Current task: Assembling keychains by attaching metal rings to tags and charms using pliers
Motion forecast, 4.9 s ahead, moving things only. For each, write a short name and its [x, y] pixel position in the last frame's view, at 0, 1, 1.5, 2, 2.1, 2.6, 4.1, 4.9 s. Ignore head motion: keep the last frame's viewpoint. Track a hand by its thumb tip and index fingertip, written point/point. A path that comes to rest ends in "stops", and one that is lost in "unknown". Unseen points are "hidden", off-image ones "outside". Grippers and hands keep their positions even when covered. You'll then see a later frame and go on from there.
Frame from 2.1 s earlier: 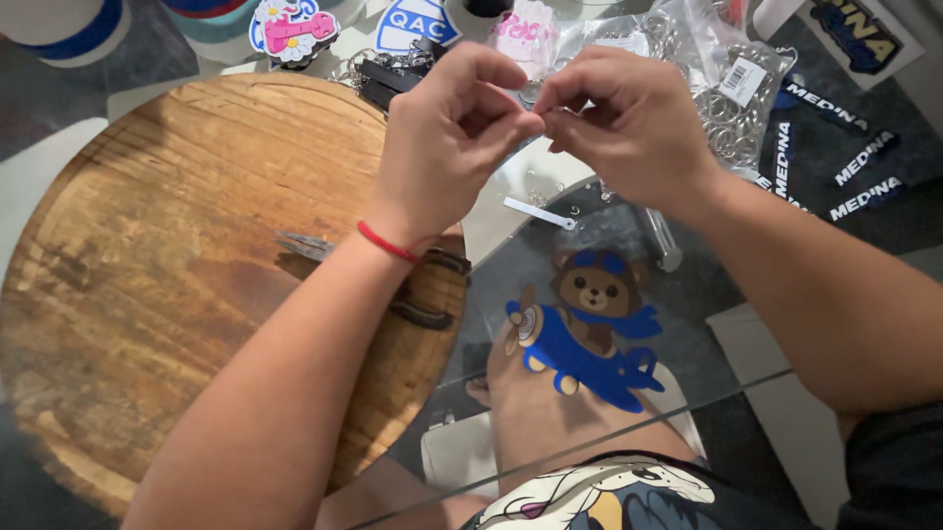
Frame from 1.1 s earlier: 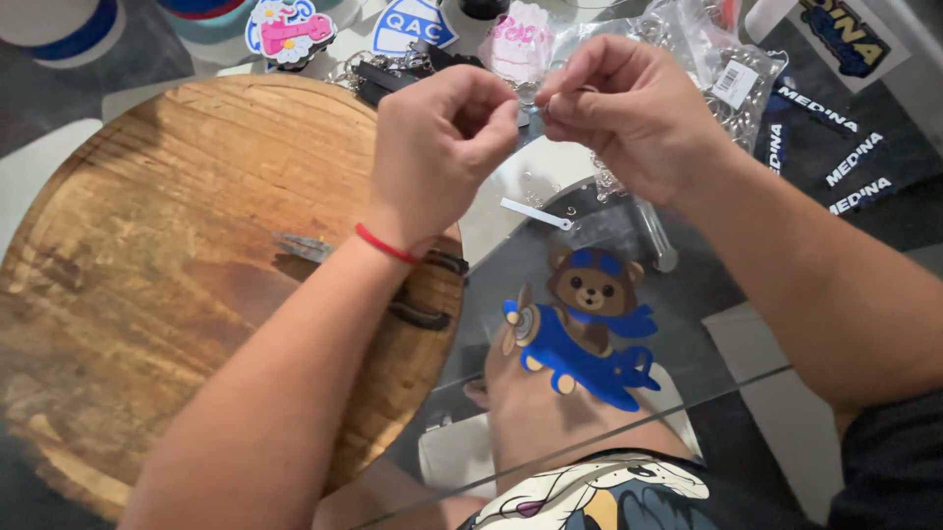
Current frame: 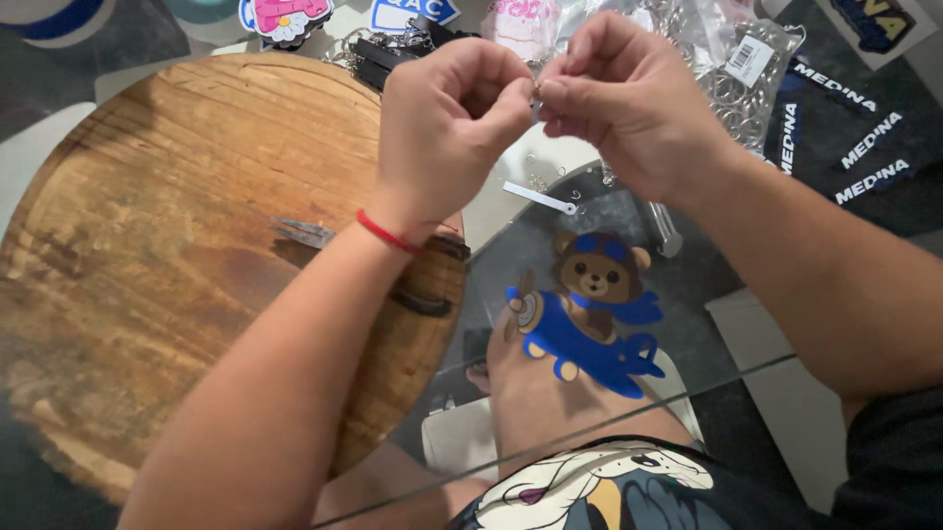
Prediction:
needle-nose pliers: [368, 258] [368, 258] [368, 258] [368, 258] [368, 258] [368, 258] [359, 267] [456, 129]
metal key ring with chain: [535, 103] [325, 160] [318, 163] [379, 186] [402, 196] [428, 212] [279, 155] [297, 171]
black MEDINA tag: [834, 85] [834, 85] [834, 85] [709, 121] [683, 129] [546, 168] [291, 153] [313, 182]
left hand: [528, 89]/[529, 103] [280, 123]/[280, 121] [294, 129]/[292, 129] [354, 162]/[358, 165] [369, 172]/[369, 177] [418, 196]/[421, 211] [247, 105]/[256, 109] [275, 130]/[277, 131]
right hand: [545, 94]/[574, 75] [723, 75]/[724, 78] unknown

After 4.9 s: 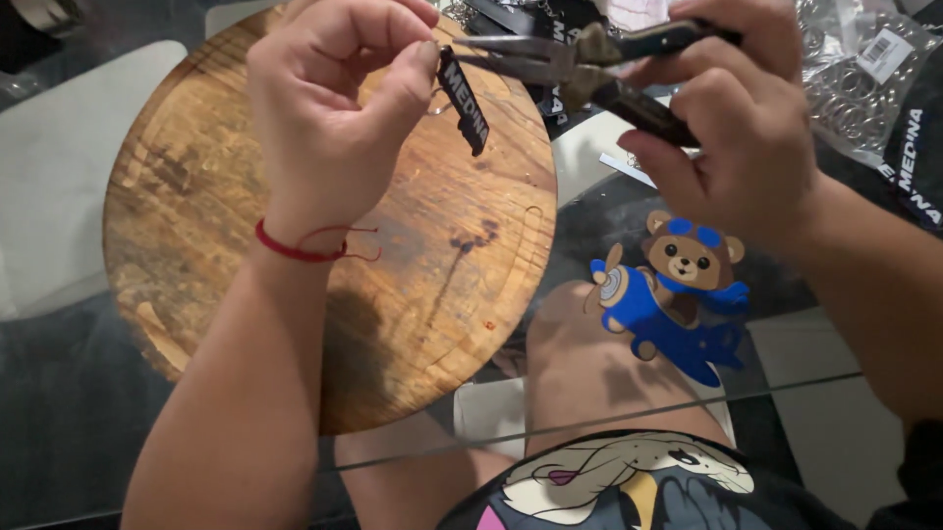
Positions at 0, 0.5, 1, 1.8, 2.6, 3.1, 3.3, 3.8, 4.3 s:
needle-nose pliers: [592, 71] [594, 66] [596, 66] [585, 77] [570, 94] [576, 101] [576, 105] [624, 36] [550, 168]
metal key ring with chain: [439, 91] [453, 103] [446, 99] [449, 106] [444, 91] [448, 90] [449, 92] [421, 67] hidden
black MEDINA tag: [463, 100] [466, 111] [462, 113] [464, 116] [488, 103] [475, 108] [475, 108] [461, 86] hidden
left hand: [429, 45]/[429, 47] [432, 47]/[441, 61] [440, 43]/[446, 50] [436, 48]/[440, 57] [413, 41]/[431, 33] [418, 46]/[427, 48] [424, 50]/[431, 45] [392, 15]/[396, 29] outside
right hand: [622, 128]/[684, 125] [629, 121]/[685, 111] [627, 129]/[693, 113] [620, 140]/[680, 118] [618, 157]/[653, 152] [628, 157]/[663, 161] [632, 160]/[668, 161] [656, 77]/[679, 103] [505, 228]/[529, 204]

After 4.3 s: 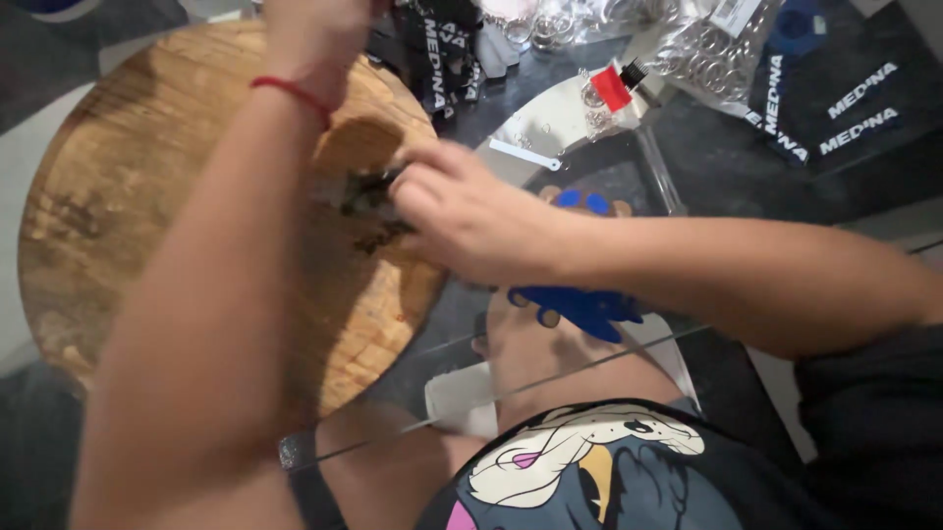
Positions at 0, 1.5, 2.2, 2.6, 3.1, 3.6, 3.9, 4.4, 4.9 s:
needle-nose pliers: [380, 193] [270, 224] stops
small clear bag with red label: [609, 93] [609, 93] [571, 128] [573, 95] [498, 116] [411, 195] [393, 175] [381, 189] [522, 59]
left hand: outside [420, 239]/[416, 240] [421, 235]/[414, 240] [420, 237]/[412, 241] [420, 209]/[415, 168] [406, 182]/[398, 190] [393, 167]/[393, 179] [402, 178]/[411, 181] [373, 171]/[368, 156]
right hand: [397, 243]/[415, 217] [568, 75]/[584, 73] [566, 107]/[560, 107] [576, 66]/[560, 78] [506, 106]/[491, 100] [437, 178]/[439, 179] [461, 198]/[427, 188] [427, 175]/[424, 169] [540, 58]/[542, 50]

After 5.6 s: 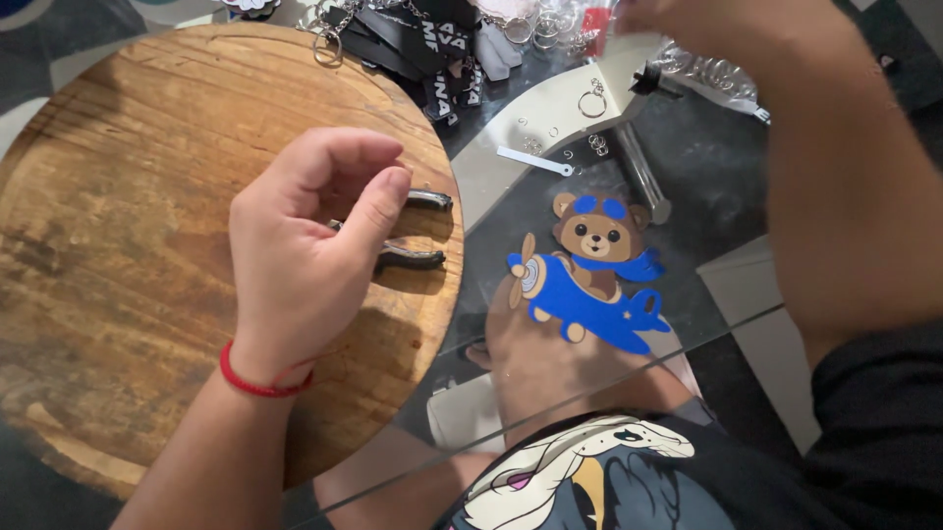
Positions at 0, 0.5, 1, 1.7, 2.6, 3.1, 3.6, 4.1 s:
metal key ring with chain: [592, 102] [574, 117] [578, 124] [557, 85] [437, 188] [430, 201] [422, 212] [378, 209]
left hand: [402, 170]/[397, 159] [402, 173]/[397, 163] [409, 180]/[404, 169] [419, 192]/[417, 177] [436, 187]/[423, 187] [446, 210]/[442, 186] [438, 208]/[444, 216] [405, 199]/[405, 209]
right hand: [616, 19]/[653, 1] [577, 94]/[577, 92] [588, 110]/[589, 114] [534, 70]/[537, 73] [465, 195]/[456, 164] [440, 187]/[442, 192] [448, 183]/[466, 198] [554, 110]/[552, 104]

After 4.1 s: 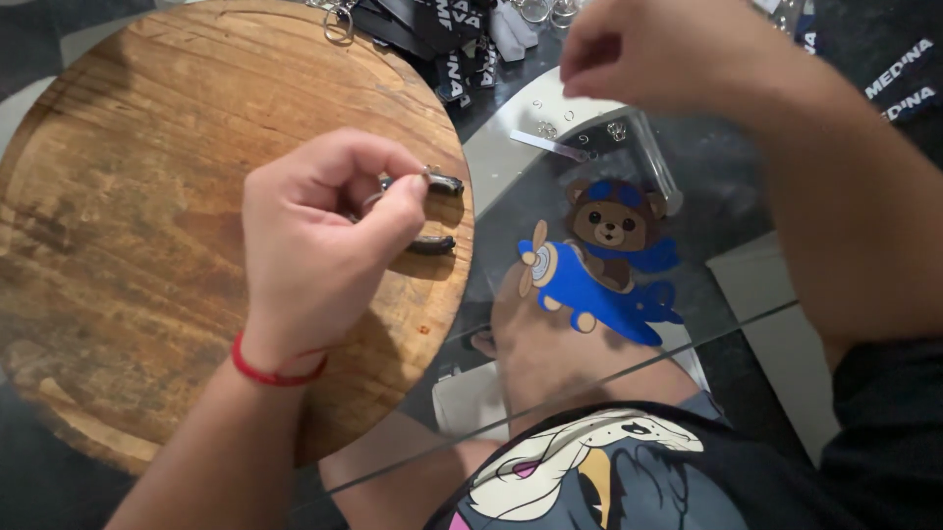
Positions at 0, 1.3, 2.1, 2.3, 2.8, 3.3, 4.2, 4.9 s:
metal key ring with chain: [390, 188] [395, 192] [384, 200] [383, 200] [384, 201] [392, 204] [408, 210] [412, 225]
small metal jump ring: [536, 105] [536, 105] [536, 105] [536, 105] [521, 92] [502, 77] [461, 196] [464, 199]
left hand: [418, 181]/[417, 191] [421, 186]/[418, 197] [421, 188]/[417, 198] [421, 188]/[421, 199] [423, 187]/[424, 200] [431, 194]/[436, 208] [439, 205]/[449, 203] [434, 200]/[449, 200]
right hand: [571, 93]/[570, 87] [577, 122]/[623, 86] [583, 137]/[630, 103] [574, 94]/[592, 76] [548, 97]/[545, 99] [508, 81]/[508, 66] [476, 198]/[503, 168] [471, 196]/[545, 169]

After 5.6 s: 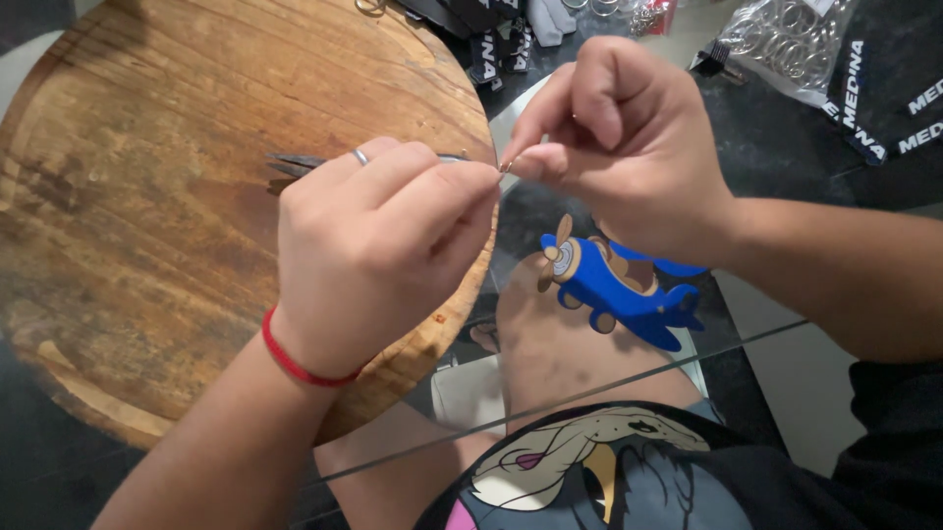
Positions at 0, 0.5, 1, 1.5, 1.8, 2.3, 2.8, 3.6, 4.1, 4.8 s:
needle-nose pliers: [306, 166] [306, 166] [306, 166] [306, 166] [306, 166] [306, 166] [306, 166] [306, 166] [306, 166] [377, 195]
black MEDINA tag: [855, 81] [855, 81] [855, 81] [855, 81] [855, 81] [837, 78] [894, 50] [596, 107] [575, 120] [330, 133]
metal key ring with chain: [498, 172] [496, 179] [491, 181] [485, 179] hidden hidden hidden [451, 206] [453, 216] hidden
small metal jump ring: [507, 166] [505, 177] [500, 178] [491, 175] hidden hidden hidden [489, 177] [494, 186] [340, 77]
left hand: [484, 164]/[483, 191] [491, 186]/[501, 196] [479, 183]/[489, 197] [469, 172]/[478, 178] [455, 169]/[462, 185] [453, 168]/[453, 182] [446, 167]/[444, 185] [479, 188]/[457, 208] [471, 188]/[471, 202] [318, 86]/[328, 115]
right hand: [517, 160]/[608, 139] [512, 164]/[613, 170] [498, 172]/[563, 185] [484, 168]/[489, 165] [521, 110]/[533, 109] [822, 79]/[879, 80] [887, 12]/[895, 18] [545, 146]/[544, 140] [537, 143]/[548, 136] [428, 239]/[434, 198]

